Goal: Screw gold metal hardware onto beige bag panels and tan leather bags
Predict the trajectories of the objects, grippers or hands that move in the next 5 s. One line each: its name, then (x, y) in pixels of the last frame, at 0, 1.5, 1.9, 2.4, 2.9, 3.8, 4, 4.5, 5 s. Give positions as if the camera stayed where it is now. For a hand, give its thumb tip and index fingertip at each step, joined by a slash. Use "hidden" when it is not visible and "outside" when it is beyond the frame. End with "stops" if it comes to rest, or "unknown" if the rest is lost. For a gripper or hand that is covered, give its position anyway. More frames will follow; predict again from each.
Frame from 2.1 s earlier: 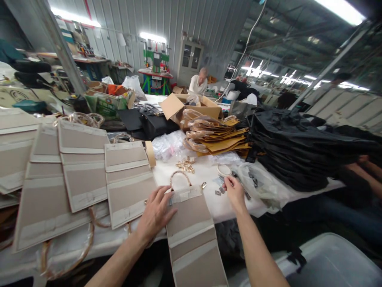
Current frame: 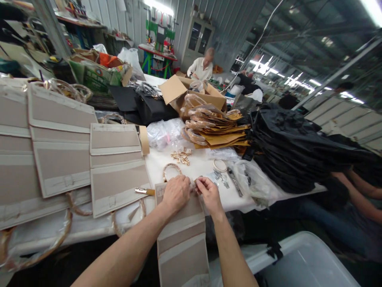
beige bag panel with handle: (181, 239) (182, 235) (183, 231) stops
dark metal hand tool: (235, 182) (235, 182) (234, 174) (232, 173) (207, 184) (204, 189) (197, 182) (209, 177) (203, 177)
left hand: (192, 188)/(188, 186) (191, 194)/(189, 187) (186, 201)/(192, 192) (187, 202)/(192, 193) stops
right hand: (197, 181)/(196, 182) (193, 187)/(190, 186) (233, 180)/(231, 176) (236, 177)/(232, 176) (211, 169)/(211, 179) (201, 176)/(199, 188) (190, 170)/(192, 183) (214, 164)/(212, 176) unknown

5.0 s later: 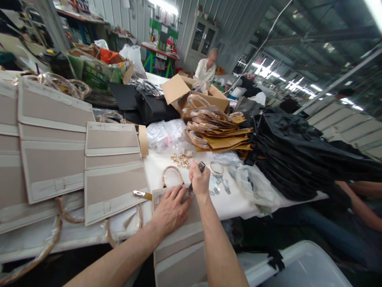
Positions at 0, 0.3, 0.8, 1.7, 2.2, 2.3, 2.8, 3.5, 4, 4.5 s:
beige bag panel with handle: (180, 241) (179, 242) (177, 242) (178, 241) (181, 245) (182, 248) (180, 250) (185, 252) (185, 252) (183, 255)
dark metal hand tool: (204, 184) (200, 184) (198, 188) (208, 191) (217, 212) (214, 214) (210, 213) (202, 212) (196, 213) (185, 217)
left hand: (187, 211)/(192, 198) (187, 211)/(191, 200) (188, 212)/(193, 200) (188, 213)/(193, 200) (187, 211)/(191, 207) (188, 215)/(190, 212) (160, 206)/(162, 194) (171, 206)/(171, 204) (171, 205)/(172, 204) (170, 212)/(172, 196)

